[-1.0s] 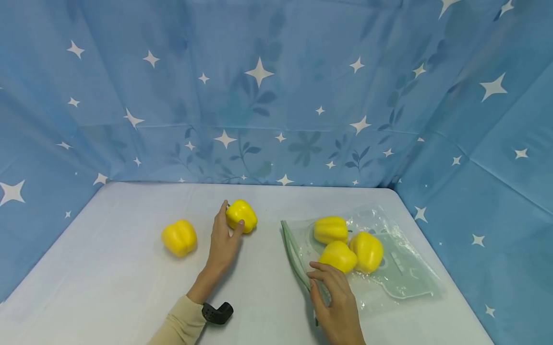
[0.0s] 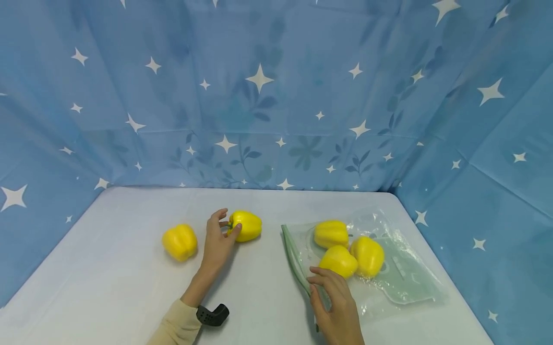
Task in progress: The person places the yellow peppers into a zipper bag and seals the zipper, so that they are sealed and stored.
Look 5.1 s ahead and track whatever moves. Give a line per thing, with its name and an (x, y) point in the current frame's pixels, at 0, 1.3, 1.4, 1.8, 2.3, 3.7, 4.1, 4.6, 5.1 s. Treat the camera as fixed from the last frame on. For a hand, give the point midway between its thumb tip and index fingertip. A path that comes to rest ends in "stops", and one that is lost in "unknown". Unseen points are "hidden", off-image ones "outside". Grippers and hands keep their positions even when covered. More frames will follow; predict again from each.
yellow bell pepper: (245, 226) (258, 246) (260, 247) (266, 253) (272, 258) (292, 255) (297, 254) (307, 257) (319, 261)
left hand: (237, 218) (257, 246) (259, 248) (267, 255) (273, 259) (289, 257) (295, 254) (295, 256) (300, 266)

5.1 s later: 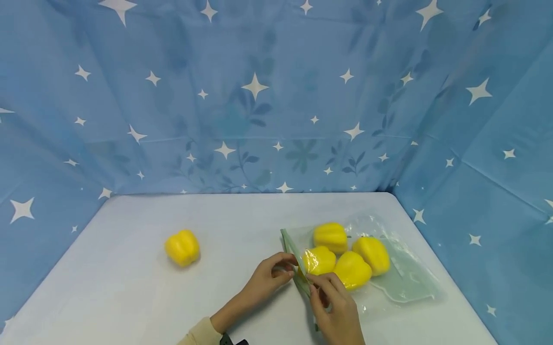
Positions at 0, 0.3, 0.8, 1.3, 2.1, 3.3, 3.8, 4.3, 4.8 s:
yellow bell pepper: (318, 262) (323, 263) (329, 267) (334, 268) stops
left hand: (300, 267) (303, 273) (309, 284) (310, 286) (266, 268) (200, 245) stops

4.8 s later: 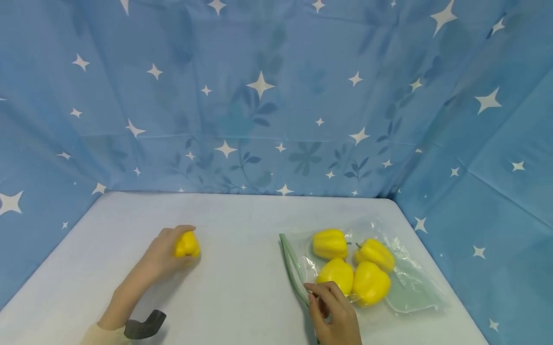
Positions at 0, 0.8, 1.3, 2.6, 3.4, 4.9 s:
yellow bell pepper: (186, 246) (213, 255) (236, 265) (292, 275) (307, 269) (324, 266)
left hand: (196, 245) (223, 253) (243, 263) (296, 274) (305, 270) (314, 268)

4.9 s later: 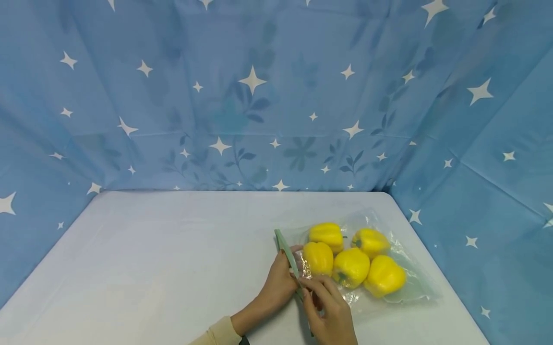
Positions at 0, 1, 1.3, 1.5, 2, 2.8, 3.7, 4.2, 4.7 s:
left hand: (309, 262) (281, 277) (285, 282) (288, 287) (293, 284) (295, 291) (293, 268) (296, 257) (298, 245)
right hand: (305, 286) (299, 293) (299, 289) (292, 296) (296, 297) (298, 306) stops

